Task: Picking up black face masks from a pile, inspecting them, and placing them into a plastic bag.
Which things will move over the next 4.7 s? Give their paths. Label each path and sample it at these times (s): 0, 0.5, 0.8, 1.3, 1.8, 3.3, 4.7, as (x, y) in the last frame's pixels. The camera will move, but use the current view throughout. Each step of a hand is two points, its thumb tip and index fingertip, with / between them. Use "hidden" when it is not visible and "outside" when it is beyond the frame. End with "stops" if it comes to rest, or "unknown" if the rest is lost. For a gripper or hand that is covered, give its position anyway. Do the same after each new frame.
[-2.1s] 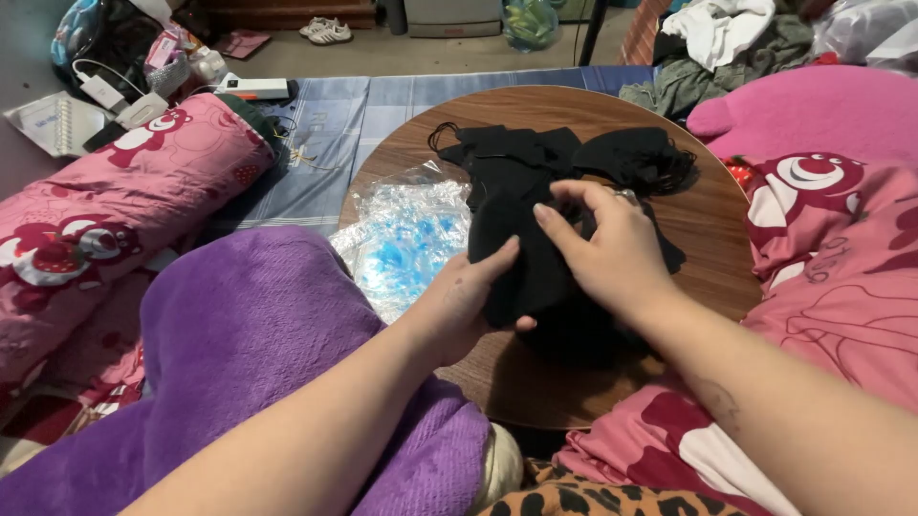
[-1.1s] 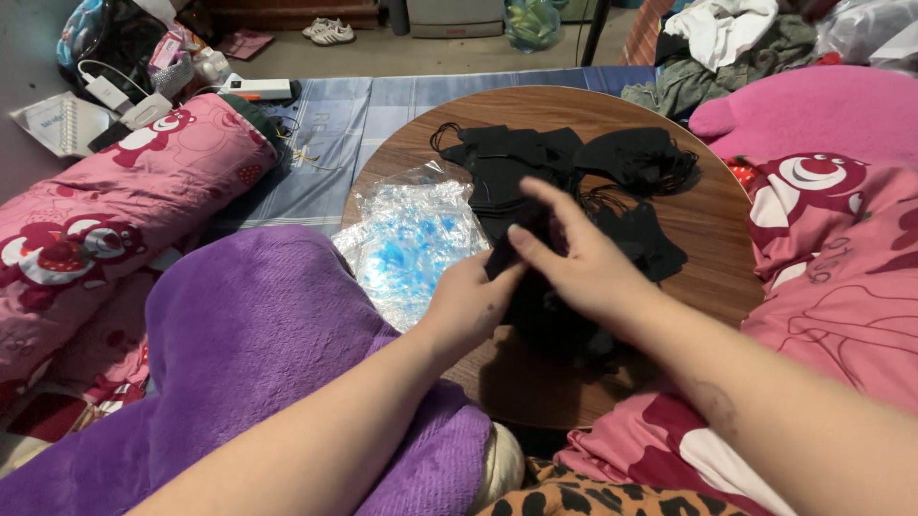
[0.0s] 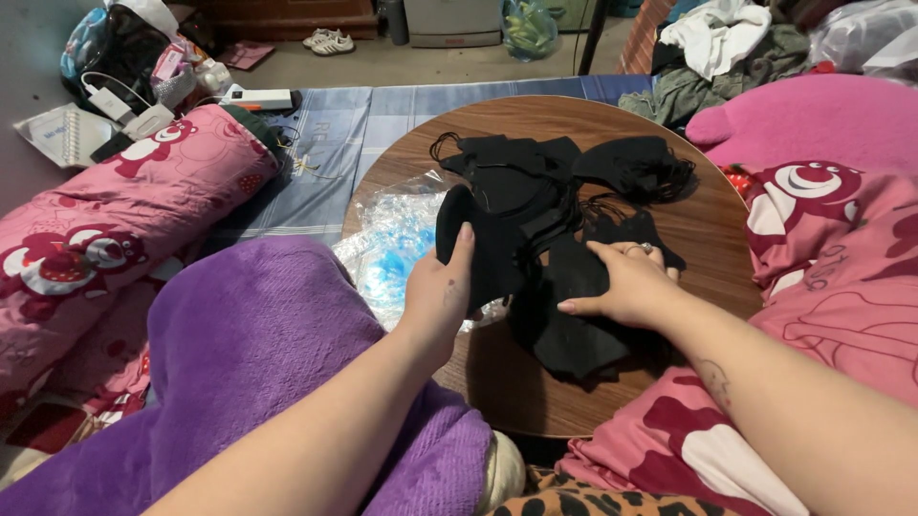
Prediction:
stack of black face masks: (485, 251) (486, 249) (485, 248) (487, 250) (486, 260) (518, 273) (528, 273)
black face mask: (578, 284) (587, 270) (595, 261) (598, 221) (536, 251) (527, 266) hidden
left hand: (468, 221)/(480, 261) (472, 224)/(479, 257) (473, 223)/(483, 262) (474, 225)/(485, 265) (500, 226)/(507, 270) (468, 207)/(522, 242) (535, 242)/(523, 276)
right hand: (560, 310)/(589, 246) (575, 277)/(603, 223) (601, 246)/(620, 227) (606, 198)/(615, 188) (527, 213)/(536, 226) (525, 252)/(534, 246) (552, 292)/(552, 269)

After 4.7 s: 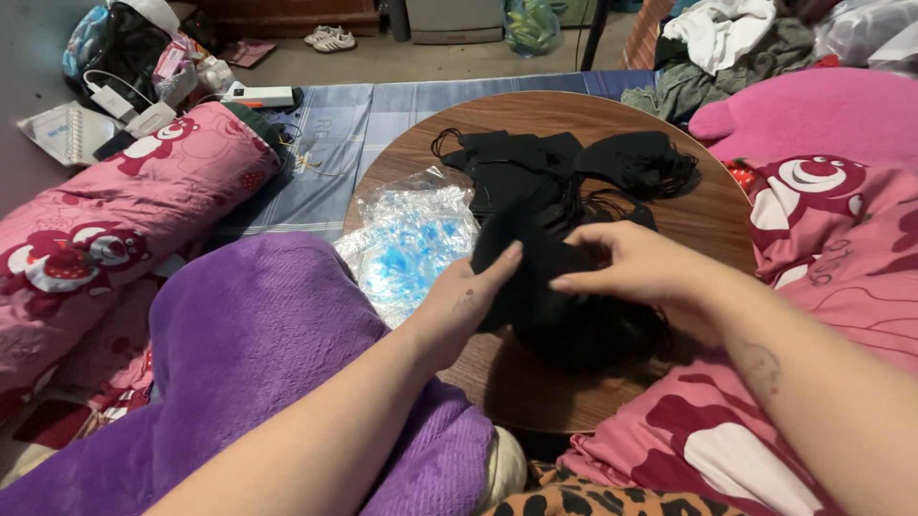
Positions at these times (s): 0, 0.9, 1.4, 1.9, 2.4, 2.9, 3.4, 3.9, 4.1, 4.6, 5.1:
stack of black face masks: (528, 269) (559, 250) (554, 260) (558, 259) (546, 261) (542, 271) (544, 264) (545, 284) (545, 288) (553, 275) (555, 262)
clear plastic bag: hidden (423, 253) (421, 259) (432, 260) (446, 258) (473, 247) (479, 267) (480, 265) (484, 264) (481, 263) (478, 232)
pile of clear plastic bags with blue print: (407, 251) (407, 251) (407, 251) (407, 251) (451, 270) (420, 243) (420, 243) (431, 251) (441, 253) (445, 253) (445, 269)
left hand: (534, 238)/(522, 273) (469, 241)/(450, 264) (463, 327)/(434, 302) (448, 282)/(435, 289) (415, 207)/(413, 219) (528, 297)/(536, 267) (457, 258)/(427, 270) (413, 249)/(410, 263) (414, 237)/(408, 247) (431, 243)/(425, 251) (395, 226)/(395, 235)
right hand: (552, 288)/(551, 266) (573, 220)/(574, 234) (562, 231)/(560, 236) (564, 230)/(565, 236) (557, 231)/(551, 240) (545, 238)/(526, 259) (560, 227)/(543, 242) (552, 252)/(548, 266) (548, 257)/(548, 269) (560, 243)/(561, 260) (569, 227)/(567, 244)

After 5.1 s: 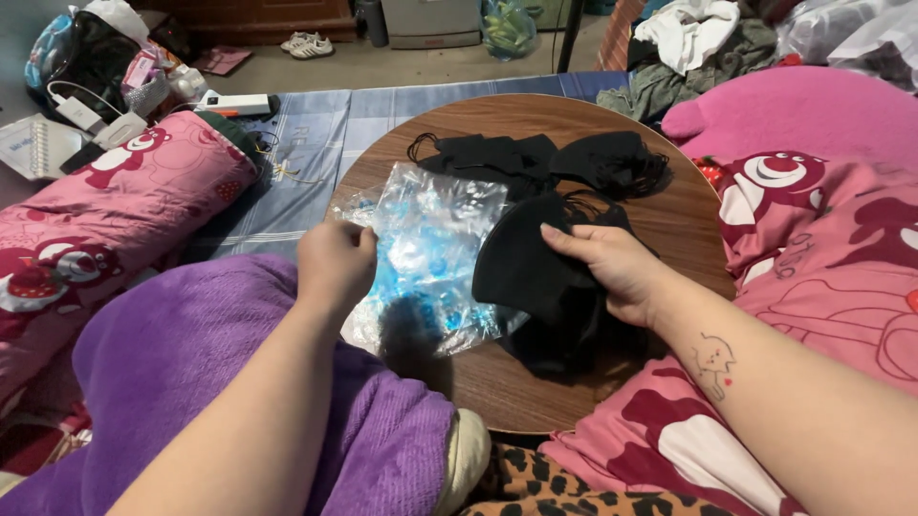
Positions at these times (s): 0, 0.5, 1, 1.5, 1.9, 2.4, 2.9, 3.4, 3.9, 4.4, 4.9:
stack of black face masks: (528, 264) (600, 193) (565, 177) (521, 244) (532, 252) (537, 261) (497, 261) (491, 281) (500, 284) (529, 276) (548, 271)
clear plastic bag: (452, 236) (550, 196) (507, 187) (475, 241) (478, 238) (479, 205) (463, 191) (493, 207) (507, 207) (477, 208) (464, 204)
pile of clear plastic bags with blue print: (413, 275) (413, 269) (378, 267) stops
left hand: (368, 233)/(370, 241) (361, 248)/(357, 261) (426, 214)/(443, 246) (439, 247)/(459, 221) (433, 215)/(455, 224) (427, 213)/(450, 212) (410, 187)/(446, 193) (462, 214)/(480, 235) (453, 201)/(479, 207) (474, 220)/(484, 185) (501, 251)/(522, 223)
right hand: (540, 229)/(540, 245) (647, 176)/(653, 216) (604, 157)/(607, 192) (538, 209)/(535, 222) (548, 217)/(545, 229) (538, 232)/(540, 238) (508, 249)/(503, 230) (500, 270)/(499, 260) (506, 260)/(510, 254) (516, 236)/(520, 251) (534, 215)/(527, 234)

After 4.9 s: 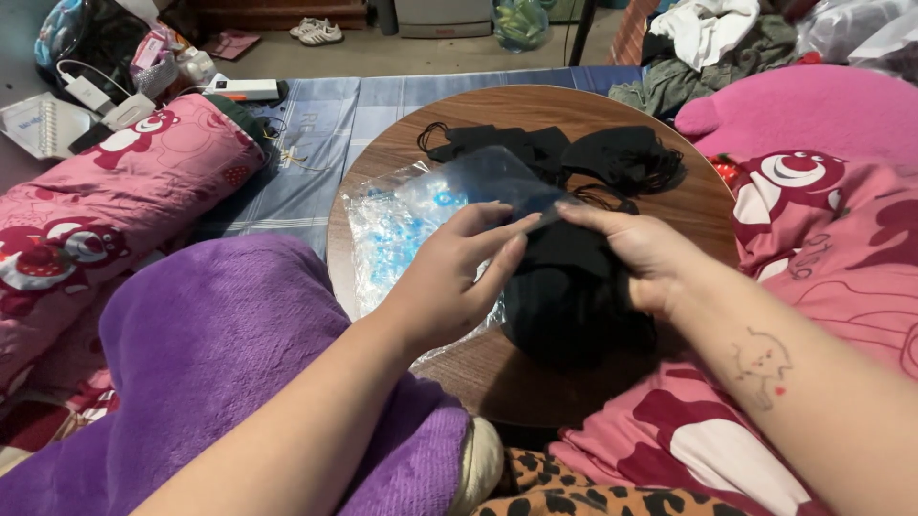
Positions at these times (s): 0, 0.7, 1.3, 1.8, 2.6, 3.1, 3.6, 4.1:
stack of black face masks: (562, 265) (544, 262) (553, 276) (560, 288) (518, 275) (496, 222) (510, 207) (548, 280)
clear plastic bag: (480, 193) (508, 201) (546, 223) (557, 224) (544, 265) (510, 203) (529, 200) (550, 251)
left hand: (518, 242)/(540, 214) (514, 232)/(522, 206) (582, 281)/(597, 248) (596, 311)/(600, 268) (487, 232)/(486, 257) (439, 198)/(459, 209) (498, 222)/(493, 227) (538, 241)/(545, 258)
right hand: (550, 208)/(541, 227) (533, 214)/(529, 220) (518, 244)/(513, 241) (520, 246)/(520, 236) (513, 272)/(513, 254) (579, 194)/(579, 227) (559, 177)/(538, 182) (553, 202)/(545, 219)

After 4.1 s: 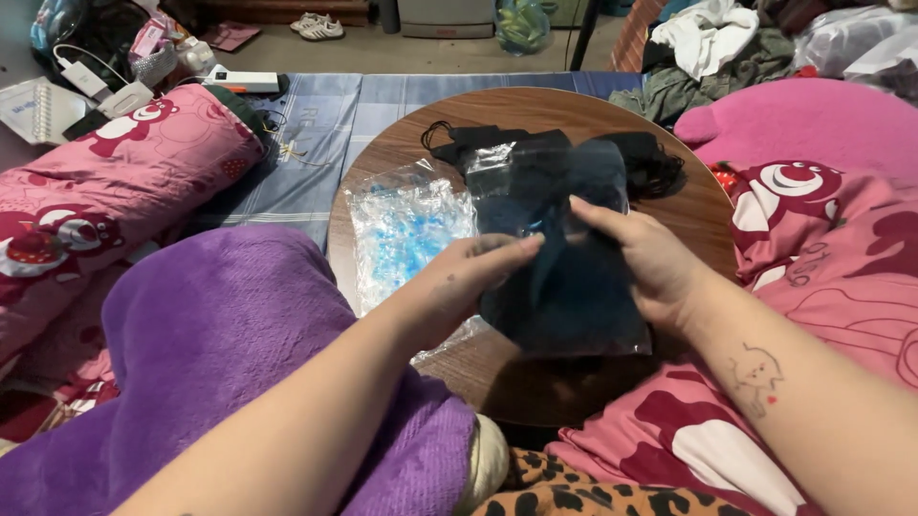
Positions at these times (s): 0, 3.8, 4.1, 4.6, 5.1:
left hand: (551, 240)/(553, 257) (534, 325)/(519, 342) (532, 320)/(515, 341) (529, 310)/(513, 335) (517, 288)/(507, 303)
right hand: (563, 202)/(554, 219) (721, 152)/(710, 138) (548, 313)/(559, 249) (573, 268)/(589, 250) (561, 293)/(580, 265)

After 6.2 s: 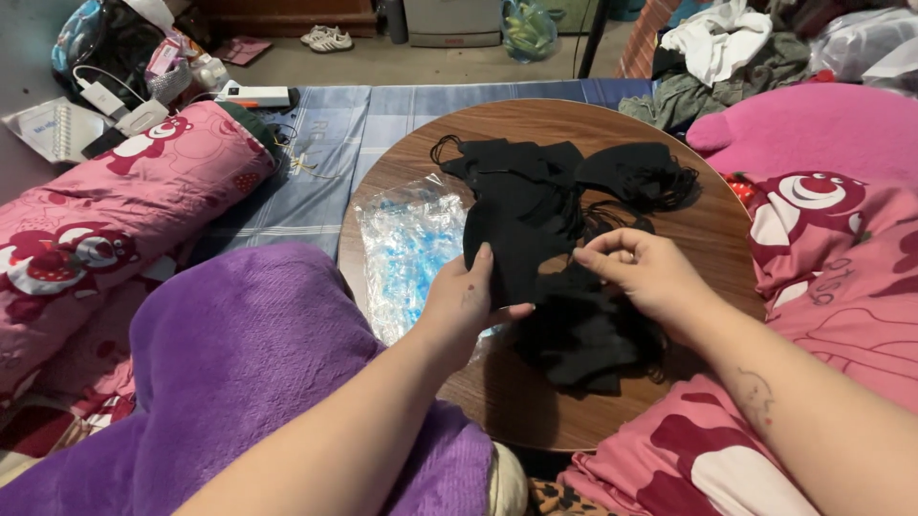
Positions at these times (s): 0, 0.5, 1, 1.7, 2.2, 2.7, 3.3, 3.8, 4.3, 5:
black face mask: (509, 251) (487, 238) (471, 238) (529, 282) (541, 287) (540, 288) (550, 293) (505, 248) (470, 248) (476, 253)
black face mask: (581, 327) (570, 314) (578, 299) (569, 274) (561, 269) (560, 273) (558, 284) hidden hidden hidden
black face mask: hidden hidden hidden hidden hidden hidden hidden (578, 336) (566, 321) (583, 297)
left hand: (493, 236)/(506, 259) (470, 229)/(484, 239) (460, 235)/(470, 243) (543, 211)/(555, 241) (556, 248)/(570, 258) (548, 255)/(560, 260) (552, 255)/(556, 280) (498, 232)/(497, 262) (455, 237)/(461, 260) (465, 235)/(466, 257)
right hand: (582, 257)/(587, 254) (562, 336)/(578, 278) (584, 266)/(592, 252) (568, 229)/(578, 216) (571, 226)/(579, 218) (563, 239)/(566, 227) (560, 244)/(562, 234) (555, 273)/(559, 246) (549, 347)/(562, 278) (591, 260)/(608, 242)

